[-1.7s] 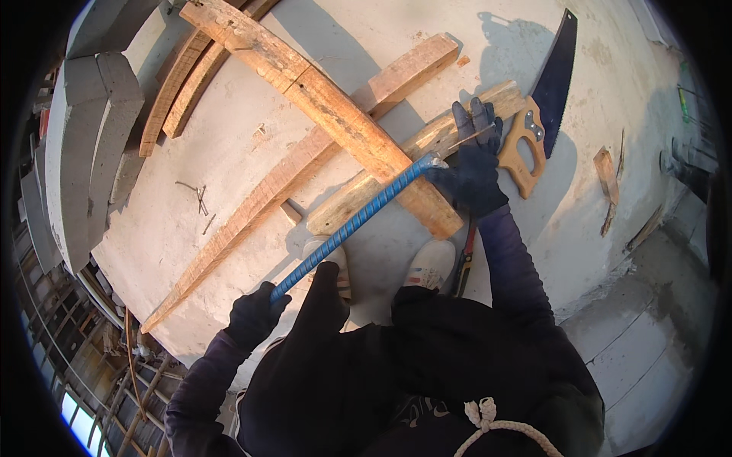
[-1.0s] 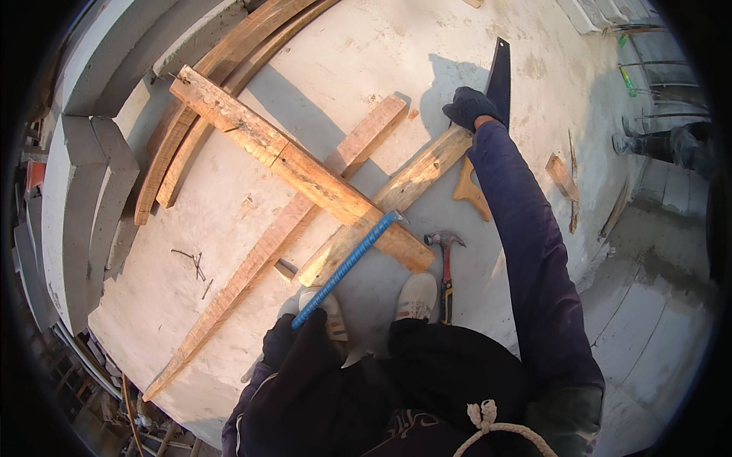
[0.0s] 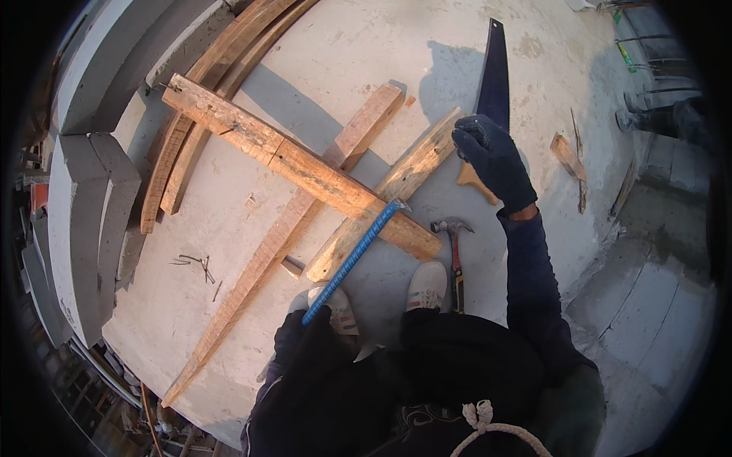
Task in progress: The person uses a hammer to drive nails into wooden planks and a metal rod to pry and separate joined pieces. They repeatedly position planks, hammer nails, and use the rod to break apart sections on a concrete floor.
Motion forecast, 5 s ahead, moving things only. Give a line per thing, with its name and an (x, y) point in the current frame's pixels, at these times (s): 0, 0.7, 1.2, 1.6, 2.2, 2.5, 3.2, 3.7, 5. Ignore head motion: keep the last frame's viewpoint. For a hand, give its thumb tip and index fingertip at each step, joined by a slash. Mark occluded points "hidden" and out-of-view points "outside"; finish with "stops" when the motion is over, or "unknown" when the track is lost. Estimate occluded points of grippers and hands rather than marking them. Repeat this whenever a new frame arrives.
blue metal pry bar: (337, 278) (348, 231) (502, 230) (594, 201) (404, 231) (352, 240) (355, 263) (364, 240) (518, 215)
weathered orange-brown plank: (292, 162) (298, 156) (309, 161) (309, 161) (309, 161) (309, 161) (297, 160) (301, 152) (352, 101)
left hand: (317, 296)/(317, 286) (319, 330)/(303, 330) (480, 334)/(484, 330) (637, 240)/(646, 211) (366, 348)/(344, 354) (315, 325)/(299, 329) (319, 322)/(304, 307) (324, 300)/(308, 293) (516, 358)/(485, 391)
right hand: (457, 135)/(458, 129) (419, 258)/(431, 228) (472, 177)/(462, 192) (501, 163)/(500, 172) (467, 168)/(458, 182) (435, 185)/(439, 183) (391, 283)/(404, 245) (426, 270)/(436, 224) (489, 214)/(500, 175)

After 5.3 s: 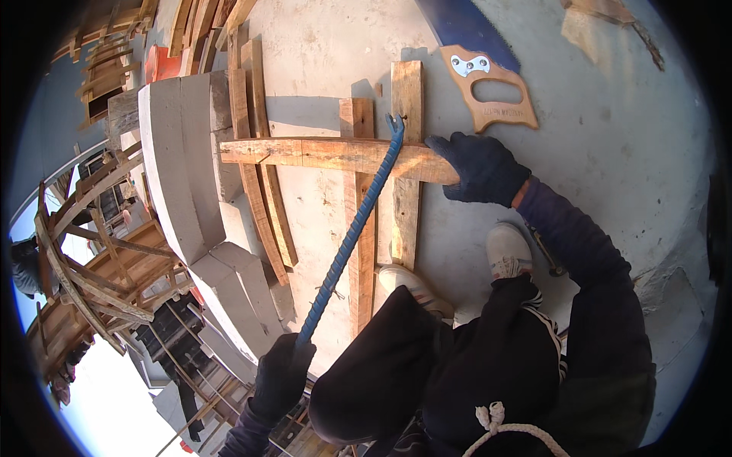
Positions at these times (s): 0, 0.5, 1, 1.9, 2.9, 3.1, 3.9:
blue metal pry bar: (340, 260) (419, 244) (414, 283) (373, 302) (352, 295) stops
weathered orange-brown plank: (332, 154) (324, 156) (324, 156) (322, 154) (319, 245) (316, 259) (280, 275)
left hand: (309, 344)/(304, 343) (395, 308)/(390, 307) (379, 325)/(378, 319) (381, 349)/(383, 357) (318, 288)/(312, 276) (311, 302)/(305, 291) (283, 339)/(273, 320)
right hand: (451, 188)/(437, 143) (382, 161)/(359, 140) (292, 317)/(274, 307) (376, 233)/(359, 186) (371, 294)/(374, 253) (382, 221)/(424, 175) (288, 255)/(315, 210)

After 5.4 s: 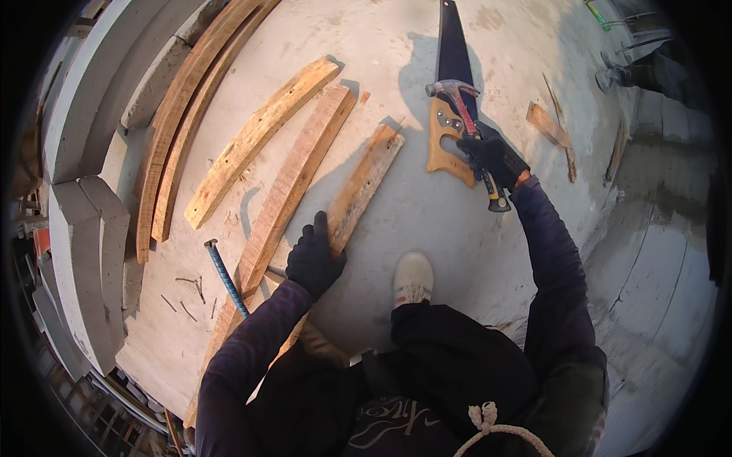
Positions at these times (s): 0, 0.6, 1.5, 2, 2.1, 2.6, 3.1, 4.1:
red-handled claw hammer: (471, 131) (451, 152) (461, 264) (373, 239) (383, 233) (409, 224) (416, 191) (436, 59)
weathered orange-brown plank: (334, 234) (322, 245) (305, 255) (303, 256) (308, 263) (304, 252) (323, 255) (328, 192)
left hand: (344, 254)/(320, 215) (337, 257)/(314, 220) (317, 271)/(298, 240) (314, 268)/(295, 236) (320, 273)/(301, 241) (322, 276)/(305, 245) (338, 267)/(313, 229) (355, 189)/(329, 165)
right hand: (461, 148)/(462, 148) (441, 179)/(440, 166) (382, 275)/(393, 262) (382, 254)/(382, 253) (384, 255)/(387, 249) (382, 255)/(390, 250) (403, 220)/(415, 203) (437, 69)/(444, 63)

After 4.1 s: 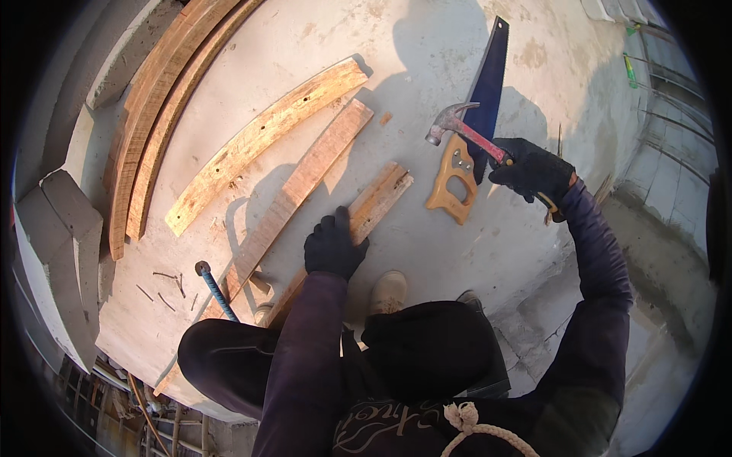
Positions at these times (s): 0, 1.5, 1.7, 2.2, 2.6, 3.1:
red-handled claw hammer: (492, 151) (450, 228) (516, 217) (454, 283) (445, 298) (441, 293)
weathered orange-brown plank: (337, 242) (334, 248) (336, 252) (335, 279) (333, 307) (301, 297)
left hand: (365, 243)/(341, 212) (358, 252)/(338, 220) (360, 252)/(340, 221) (374, 267)/(342, 234) (361, 308)/(328, 281) (326, 285)/(285, 269)
right hand: (492, 174)/(500, 169) (451, 239)/(460, 237) (489, 222)/(496, 227) (430, 298)/(436, 293) (420, 315)/(426, 312) (425, 315)/(429, 304)

